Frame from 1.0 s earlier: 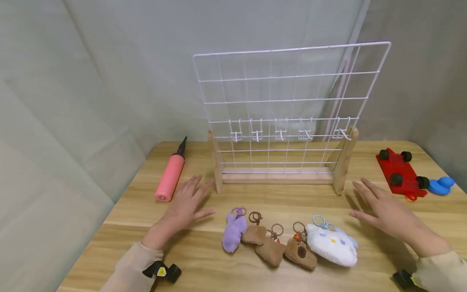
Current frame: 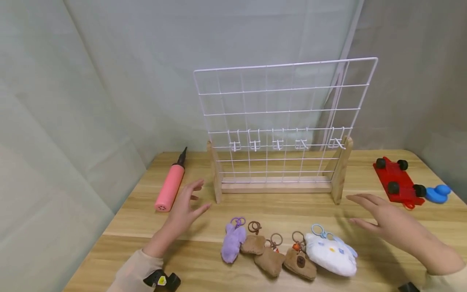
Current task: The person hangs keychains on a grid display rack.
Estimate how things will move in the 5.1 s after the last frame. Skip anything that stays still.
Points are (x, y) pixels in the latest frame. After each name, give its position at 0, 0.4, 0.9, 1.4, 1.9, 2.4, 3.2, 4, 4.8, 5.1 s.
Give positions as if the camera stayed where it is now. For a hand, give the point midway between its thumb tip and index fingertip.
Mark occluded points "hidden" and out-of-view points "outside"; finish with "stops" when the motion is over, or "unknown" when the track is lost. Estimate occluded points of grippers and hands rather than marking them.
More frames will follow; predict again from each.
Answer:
white Hello Kitty plush keychain: (331, 254) (331, 254) (331, 254) (331, 254) (331, 254) (331, 254) (331, 254) (331, 255) (334, 246) (335, 239)
left hand: (198, 193) (201, 189) (206, 182) stops
right hand: (343, 211) (336, 213) (324, 216) (316, 216) (309, 224) (309, 228) (308, 231) (320, 224) (333, 217) (337, 212)

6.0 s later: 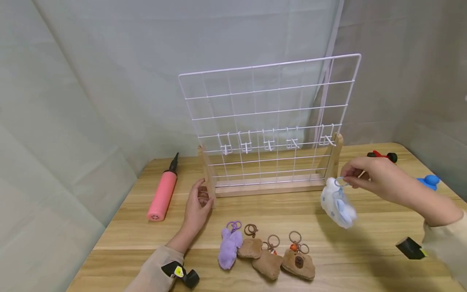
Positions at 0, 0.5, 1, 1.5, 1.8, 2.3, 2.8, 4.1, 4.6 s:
white Hello Kitty plush keychain: (338, 204) (335, 192) (330, 176) (324, 173) stops
right hand: (338, 182) (337, 166) (333, 151) (330, 148) (329, 147) (332, 146) (333, 155) (294, 220) (288, 231)

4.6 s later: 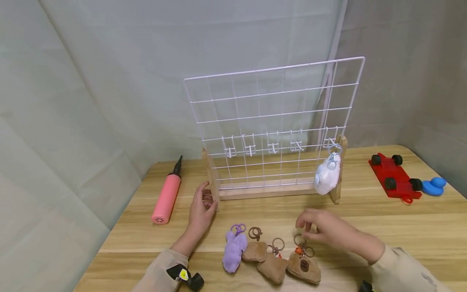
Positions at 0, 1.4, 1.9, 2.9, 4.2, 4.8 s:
brown capybara plush keychain with dark snout: (304, 268) (304, 268) (304, 268) (305, 268) (299, 200) (300, 175)
right hand: (293, 234) (291, 244) (291, 243) (300, 238) (301, 181) (302, 155)

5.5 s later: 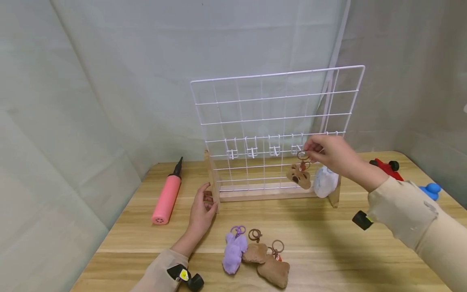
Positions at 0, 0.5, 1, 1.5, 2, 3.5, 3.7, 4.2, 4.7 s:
right hand: (299, 153) (298, 154) (299, 150) (303, 151) (305, 165) (286, 212) (282, 218) (274, 229) (271, 241)

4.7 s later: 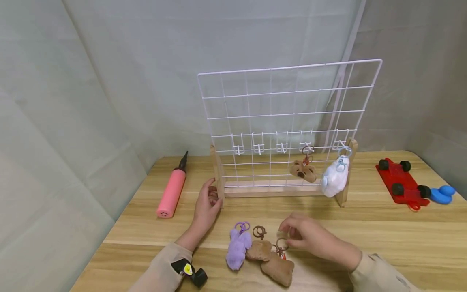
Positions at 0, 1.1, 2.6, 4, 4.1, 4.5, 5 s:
brown plush keychain with orange bead: (278, 269) (278, 269) (279, 269) (295, 228) (294, 223) (291, 214) (291, 197)
right hand: (276, 239) (276, 247) (281, 238) (293, 206) (292, 204) (289, 192) (288, 175)

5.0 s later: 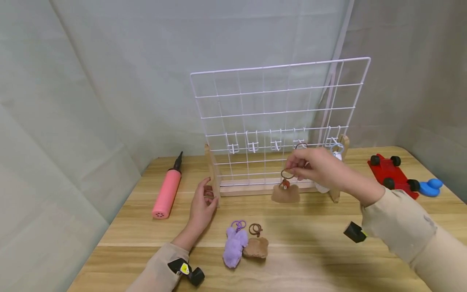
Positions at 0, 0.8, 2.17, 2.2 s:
brown plush keychain with orange bead: (285, 194) (278, 175) stops
right hand: (282, 172) (277, 150) (272, 148) (273, 148)

